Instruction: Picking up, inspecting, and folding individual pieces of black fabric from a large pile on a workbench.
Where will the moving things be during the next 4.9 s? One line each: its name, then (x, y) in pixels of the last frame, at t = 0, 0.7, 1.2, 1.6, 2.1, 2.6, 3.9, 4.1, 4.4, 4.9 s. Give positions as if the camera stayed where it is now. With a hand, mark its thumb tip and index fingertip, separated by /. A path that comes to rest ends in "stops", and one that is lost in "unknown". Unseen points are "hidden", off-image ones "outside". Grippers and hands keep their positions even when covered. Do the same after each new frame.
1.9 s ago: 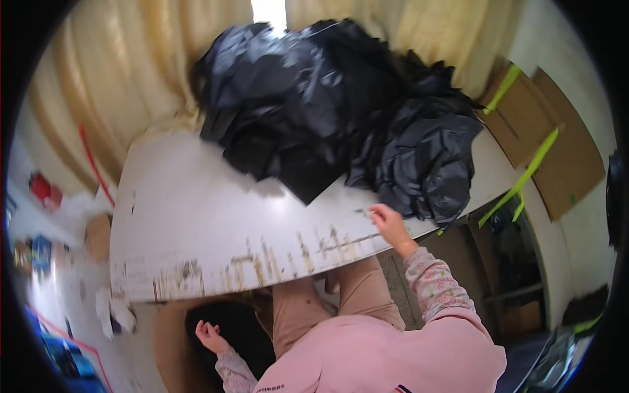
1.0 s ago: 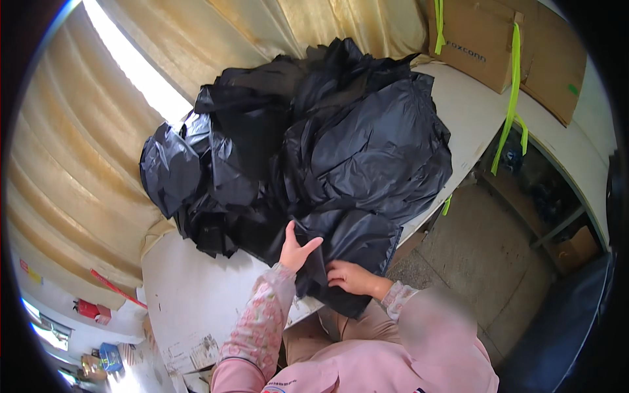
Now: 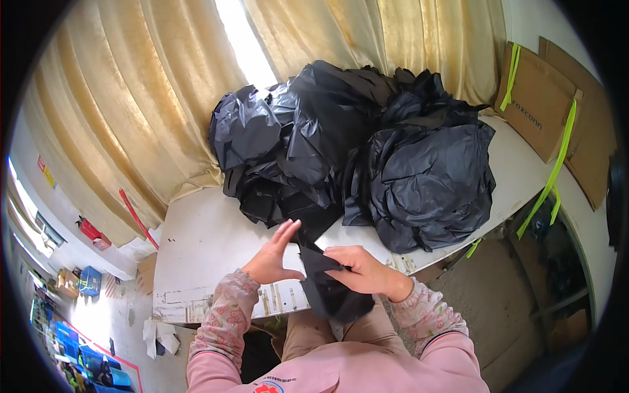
black fabric panel with mesh ends: (332, 283) (327, 262) (319, 280) (336, 290) (300, 279) (284, 281) (320, 275) (316, 275) (332, 269) (291, 281)
left hand: (302, 275)/(297, 223) (300, 272)/(313, 254) (286, 244)/(295, 236) (312, 319)/(335, 301) (304, 259)/(318, 246) (272, 256)/(274, 232) (329, 278)/(342, 285) (290, 270)/(307, 279) (269, 280)/(289, 290) (206, 276)/(233, 264)
right hand: (331, 274)/(321, 269) (377, 248)/(369, 239) (351, 275)/(347, 260) (365, 240)/(361, 225) (320, 264)/(312, 243) (340, 261)/(340, 250) (348, 221)/(350, 214) (377, 221)/(381, 218) (386, 202)/(389, 200) (374, 213)/(377, 211)

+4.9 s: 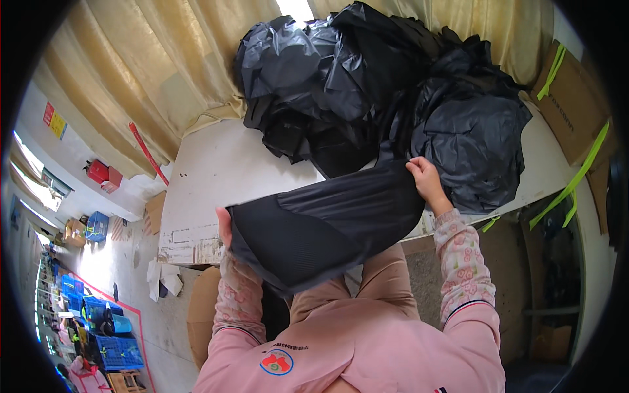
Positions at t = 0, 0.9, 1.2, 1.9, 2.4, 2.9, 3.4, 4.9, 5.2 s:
black fabric panel with mesh ends: (322, 224) (313, 212) (307, 208) stops
black fabric panel with mesh ends: (472, 147) (472, 147) (472, 147) (469, 161) (436, 239) (397, 207) (386, 244) (372, 199) (415, 154)
left hand: (221, 215)/(255, 200) (254, 201)/(246, 192) (352, 269)/(354, 238) (354, 232)/(348, 205) (378, 275)/(410, 263) (360, 221)/(351, 172) (353, 215)/(356, 195) (307, 155)/(316, 148) (360, 261)/(360, 227)
right hand: (408, 163)/(410, 162) (369, 214)/(376, 203) (349, 221)/(352, 198) (410, 206)/(414, 200) (434, 213)/(427, 210) (390, 237)/(390, 228) (417, 218)/(424, 217) (424, 190)/(430, 180) (465, 120)/(464, 115)

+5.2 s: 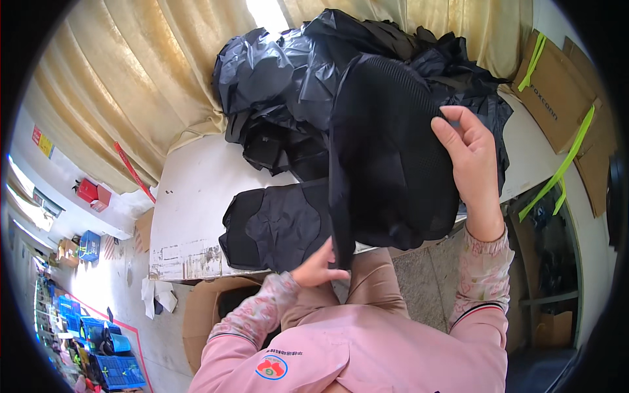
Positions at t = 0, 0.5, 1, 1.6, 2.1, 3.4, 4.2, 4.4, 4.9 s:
black fabric panel with mesh ends: (388, 162) (374, 180) (380, 188) (349, 207) (284, 209) (282, 225) stops
black fabric panel with mesh ends: (467, 151) (467, 151) (467, 151) (467, 151) (467, 151) (471, 155) (430, 227) (413, 244) (388, 258)
left hand: (345, 269)/(343, 235) (324, 208)/(348, 203) (365, 221)/(381, 220) (250, 214)/(262, 202) (193, 198)/(195, 197) (332, 279)/(335, 248) (367, 285)/(396, 267) (367, 300)/(396, 286) (368, 307)/(387, 290)
right hand: (436, 124)/(436, 119) (450, 137)/(437, 125) (445, 146)/(438, 133) (454, 167)/(453, 162) (362, 203)/(364, 183) (444, 181)/(448, 178) (416, 216)/(409, 213) (391, 219)/(384, 207) (387, 249)/(383, 241)

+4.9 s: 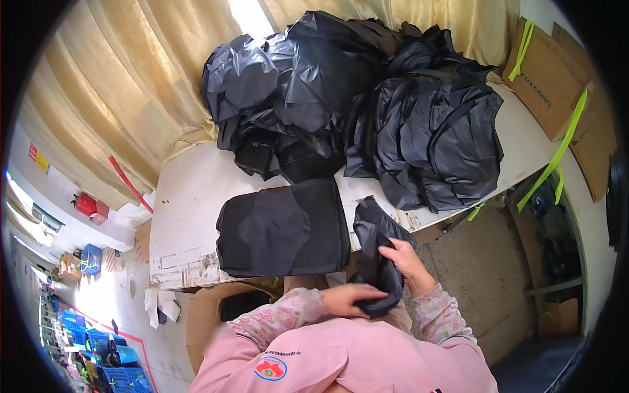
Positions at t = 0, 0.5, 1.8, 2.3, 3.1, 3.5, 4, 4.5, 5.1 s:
black fabric panel with mesh ends: (378, 255) (341, 235) (376, 197) (351, 258) (295, 234) (306, 235) (322, 237) (361, 160) (284, 180)
left hand: (365, 307)/(384, 288) (335, 218)/(342, 210) (351, 236)/(352, 204) (318, 267)/(362, 232) (277, 178)/(290, 171) (281, 162)/(290, 169) (305, 188)/(311, 184) (324, 265)/(334, 234) (315, 212)/(334, 197)
right hand: (381, 247)/(378, 240) (334, 276)/(338, 271) (481, 162)/(472, 152) (397, 166)/(398, 155) (386, 190)/(385, 166) (379, 207)/(386, 188) (395, 198)/(399, 185) (415, 93)/(414, 99) (356, 151)/(355, 157)

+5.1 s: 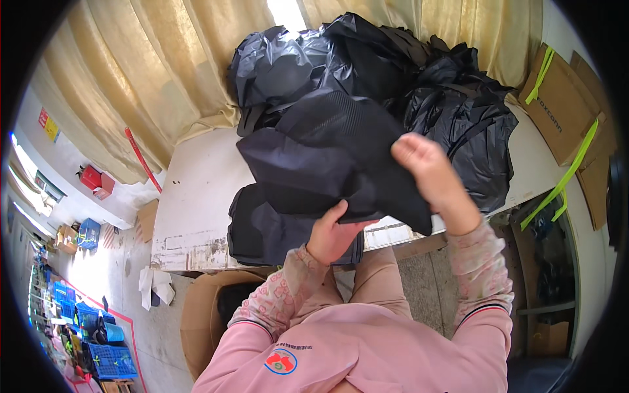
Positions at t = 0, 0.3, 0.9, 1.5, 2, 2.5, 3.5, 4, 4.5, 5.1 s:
black fabric panel with mesh ends: (334, 165) (313, 209) (328, 190) (303, 220) stops
black fabric panel with mesh ends: (482, 152) (482, 152) (482, 152) (482, 152) (482, 152) (522, 158) (466, 231) (482, 231) (445, 244) (420, 198)
left hand: (344, 203)/(362, 192) (260, 192)/(272, 186) (189, 188)/(217, 176) (257, 214)/(250, 205) unknown
right hand: (394, 149)/(392, 155) (393, 195)/(398, 196) (423, 154)/(416, 149) (345, 226)/(357, 214) (429, 180)/(439, 174) (436, 199)/(439, 194) (418, 234)/(409, 228) (444, 282)/(428, 253) (438, 204)/(442, 198) (432, 206)/(437, 197)

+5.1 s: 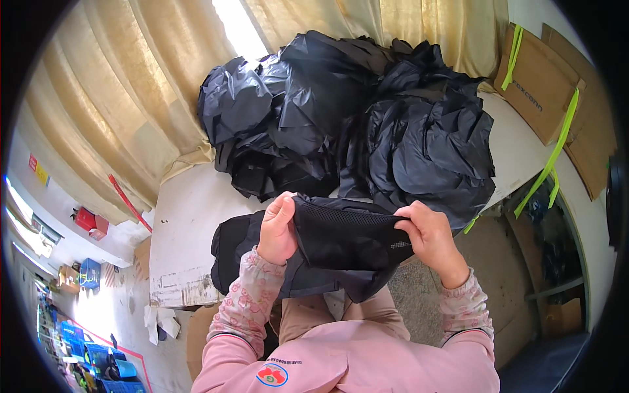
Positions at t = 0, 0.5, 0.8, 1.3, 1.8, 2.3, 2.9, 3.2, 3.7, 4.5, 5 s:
black fabric panel with mesh ends: (344, 241) (382, 198) (386, 193) (352, 204) (340, 237) (264, 236) (273, 255) (280, 251) stops
left hand: (292, 198)/(306, 199) (321, 256)/(320, 227) (357, 274)/(340, 238) (331, 233)/(342, 221) (245, 234)/(259, 222) (174, 213)/(176, 210) (315, 303)/(325, 272) (312, 298)/(329, 273) unknown
right hand: (396, 226)/(400, 216) (421, 172)/(418, 175) (425, 149)/(409, 143) (394, 169)/(384, 160) (437, 185)/(437, 177) (351, 227)/(345, 193) (313, 234)/(323, 216) (319, 181)/(322, 176) (318, 234)/(319, 213) (330, 206)/(331, 202) (416, 171)/(438, 159)

